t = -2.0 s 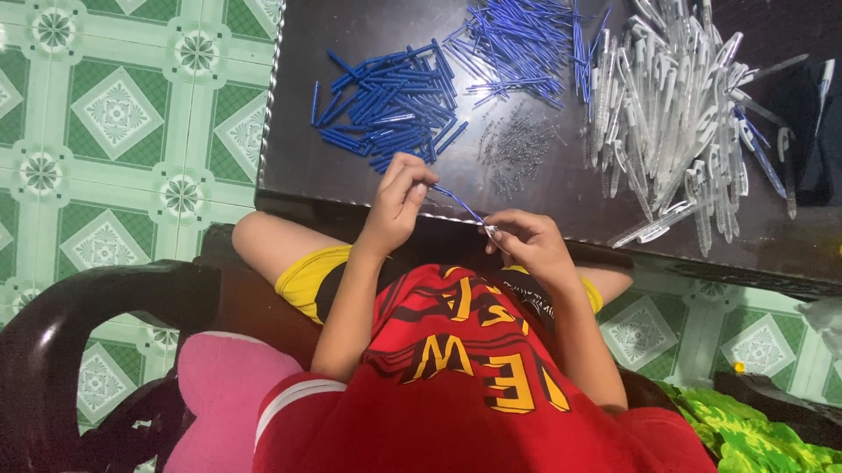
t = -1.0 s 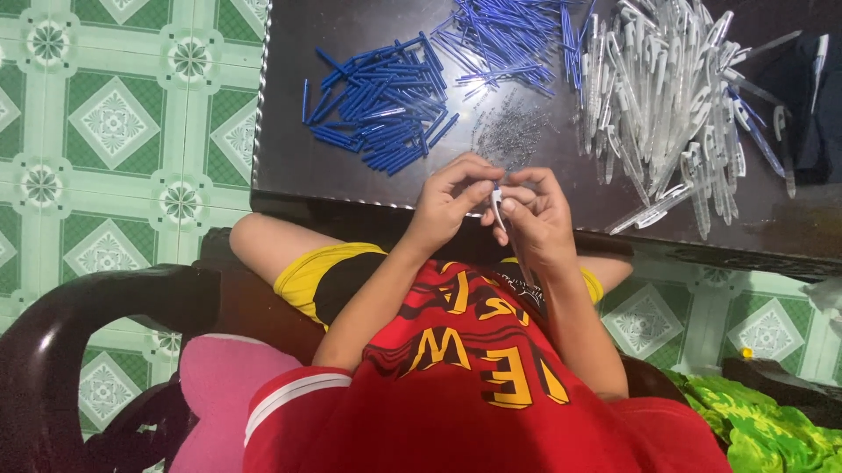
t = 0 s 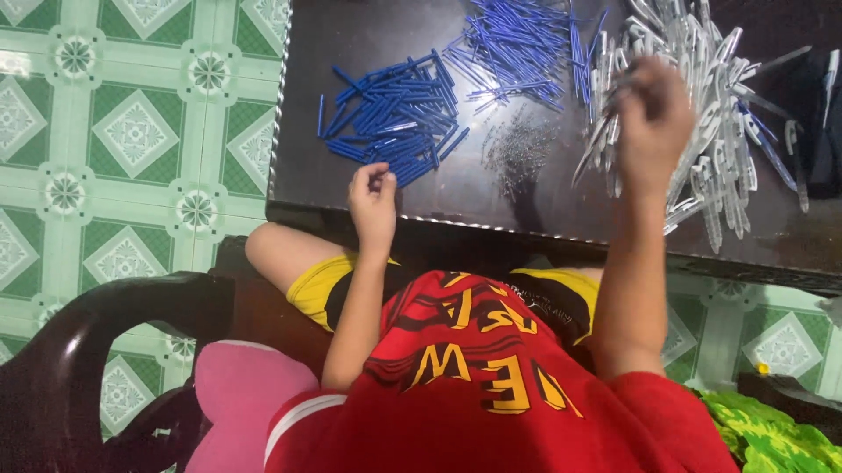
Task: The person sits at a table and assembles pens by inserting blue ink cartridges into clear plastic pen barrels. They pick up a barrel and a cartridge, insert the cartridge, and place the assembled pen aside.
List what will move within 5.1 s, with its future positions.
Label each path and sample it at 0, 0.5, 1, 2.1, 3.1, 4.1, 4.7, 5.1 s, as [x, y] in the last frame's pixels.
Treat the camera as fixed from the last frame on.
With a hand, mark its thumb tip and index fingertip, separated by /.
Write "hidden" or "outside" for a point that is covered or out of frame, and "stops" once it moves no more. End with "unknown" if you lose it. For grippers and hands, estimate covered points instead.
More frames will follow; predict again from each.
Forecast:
clear pen barrel with white clip: hidden hidden hidden hidden hidden [630, 173] [582, 178] [525, 201]
thin blue ink cartridge: hidden hidden hidden hidden [567, 118] [452, 184] [464, 172] [474, 163]
left hand: [388, 176]/[386, 166] [389, 185]/[378, 176] [404, 204]/[395, 195] [402, 191]/[398, 191] [412, 196]/[399, 187] [462, 191]/[464, 202] [478, 171]/[472, 168] [479, 190]/[476, 183]

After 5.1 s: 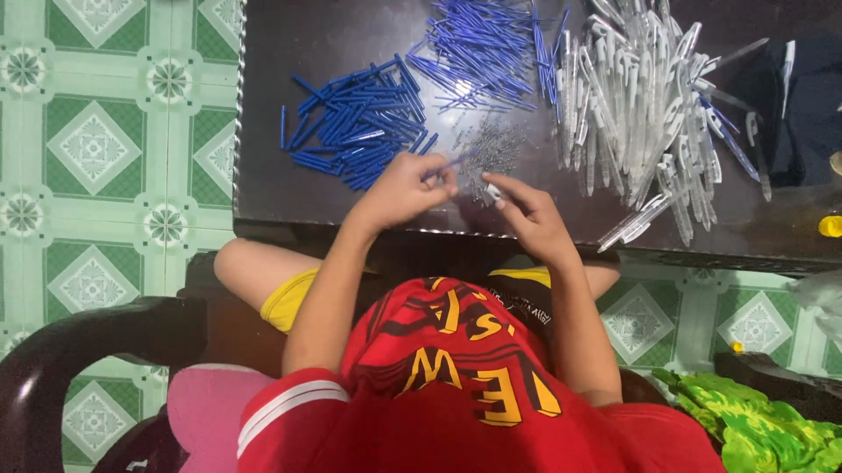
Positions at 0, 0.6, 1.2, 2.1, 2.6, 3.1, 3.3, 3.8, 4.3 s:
clear pen barrel with white clip: [503, 202] [494, 218] [488, 230] [484, 231] [484, 230] [480, 235] [479, 231] [488, 234] [490, 233]
thin blue ink cartridge: [447, 166] [486, 198] [432, 160] [406, 144] [412, 148] [444, 154] [459, 147] [474, 162] [459, 185]
left hand: [455, 194]/[451, 186] [463, 210]/[456, 200] [427, 149]/[451, 142] [435, 161]/[422, 154] [442, 167]/[429, 166] [467, 189]/[451, 185] [450, 178]/[447, 151] [396, 200]/[391, 195] [391, 189]/[388, 188]
right hand: [499, 202]/[483, 179] [484, 217]/[464, 199] [483, 213]/[472, 186] [476, 215]/[461, 190] [475, 214]/[460, 190] [470, 215]/[458, 188] [474, 209]/[465, 183] [485, 219]/[476, 191] [483, 227]/[475, 205]

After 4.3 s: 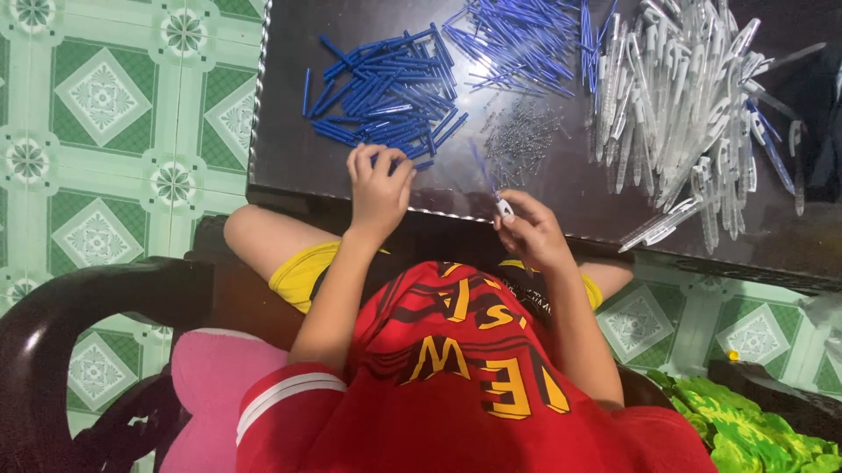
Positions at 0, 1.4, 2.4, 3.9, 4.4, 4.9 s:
clear pen barrel with white clip: [512, 223] [507, 238] [508, 239] [485, 235] [486, 221] hidden
thin blue ink cartridge: [484, 171] [455, 202] [455, 205] hidden hidden hidden
blue plastic pen plunger: [416, 167] [408, 181] [407, 186] [458, 218] [456, 190] hidden
left hand: [414, 168]/[411, 167] [396, 173]/[401, 177] [395, 178]/[401, 182] [454, 211]/[470, 187] [446, 194]/[468, 156] [388, 171]/[374, 153]
right hand: [505, 216]/[499, 193] [497, 235]/[479, 224] [500, 235]/[482, 225] [467, 234]/[450, 221] [474, 225]/[462, 194] unknown

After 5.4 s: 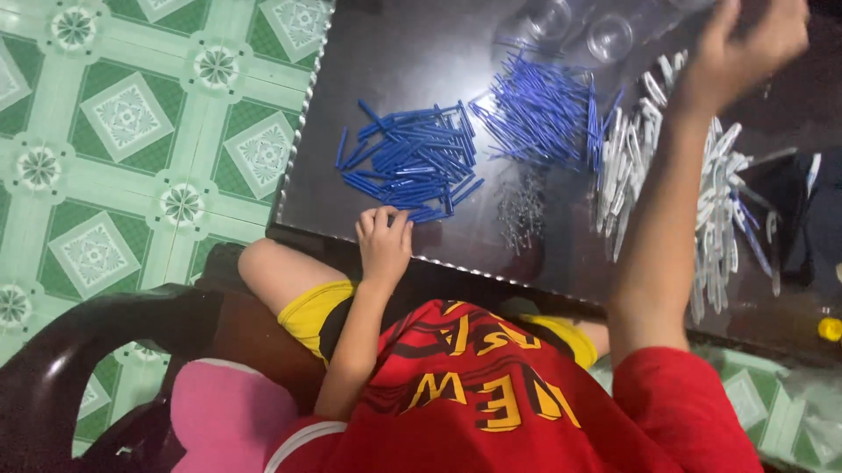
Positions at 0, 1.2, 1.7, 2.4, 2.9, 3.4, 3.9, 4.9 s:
clear pen barrel with white clip: hidden [654, 225] [585, 246] [538, 258] [528, 254] [529, 243] [509, 263] [476, 299]
small metal spring: hidden hidden hidden hidden hidden [497, 233] [498, 253] [468, 284]
left hand: [408, 223]/[408, 214] [405, 225]/[400, 220] [505, 255]/[507, 244] [503, 243]/[495, 244] [486, 227]/[481, 227] [496, 228]/[494, 221] [497, 249]/[501, 245] [466, 290]/[465, 284]
right hand: [740, 25]/[758, 18] [637, 212]/[656, 205] [587, 254]/[592, 235] [534, 258]/[533, 237] [524, 253]/[522, 231] [504, 234]/[507, 223] [494, 265]/[488, 241] [474, 299]/[469, 284]

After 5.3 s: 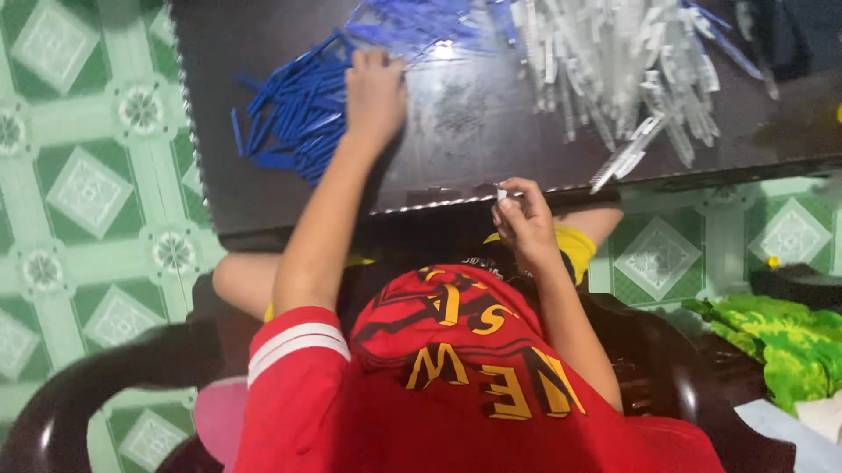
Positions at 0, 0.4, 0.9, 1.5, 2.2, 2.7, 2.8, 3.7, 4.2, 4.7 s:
clear pen barrel with white clip: [505, 205] [529, 203] [516, 180] [456, 195] [447, 201] [418, 223] [421, 220] [436, 201] [428, 201] [429, 205]
thin blue ink cartridge: hidden hidden [409, 51] [391, 170] [381, 187] [378, 209] [381, 206] [399, 168] [385, 181] [383, 184]
left hand: [401, 84]/[405, 66] [408, 53]/[408, 41] [381, 55]/[396, 42] [338, 162]/[349, 165] [327, 178]/[338, 182] [349, 200]/[355, 203] [353, 200]/[358, 202] [339, 188]/[331, 189] [307, 187]/[313, 180] [295, 186]/[304, 179]
right hand: [501, 200]/[503, 189] [525, 199]/[526, 188] [512, 179]/[513, 167] [458, 194]/[446, 181] [448, 201]/[437, 188] [420, 220]/[408, 212] [422, 218]/[408, 208] [435, 200]/[426, 182] [428, 205]/[412, 190] [429, 211]/[411, 197]

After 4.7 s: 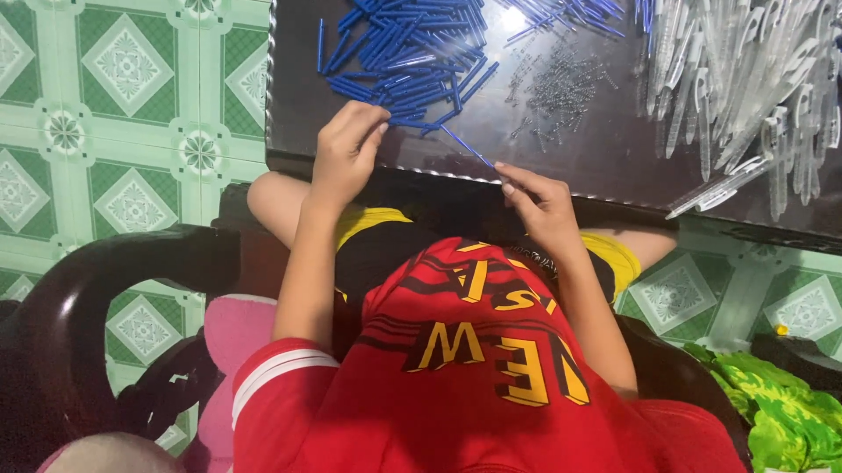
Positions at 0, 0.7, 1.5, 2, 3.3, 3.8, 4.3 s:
clear pen barrel with white clip: [508, 181] [510, 201] [511, 263] [512, 279] [515, 222] hidden hidden
thin blue ink cartridge: [467, 146] [472, 177] [478, 224] [480, 241] hidden hidden hidden
blue plastic pen plunger: [412, 124] [429, 153] [436, 192] [439, 209] [495, 178] hidden hidden
left hand: [382, 122]/[393, 116] [406, 139]/[415, 137] [408, 167]/[415, 161] [409, 185]/[425, 177] [475, 174]/[494, 149] [413, 134]/[400, 114] [396, 139]/[400, 125]
right hand: [505, 188]/[493, 168] [514, 202]/[498, 187] [512, 265]/[497, 236] [514, 283]/[498, 254] [523, 228]/[511, 182] unknown

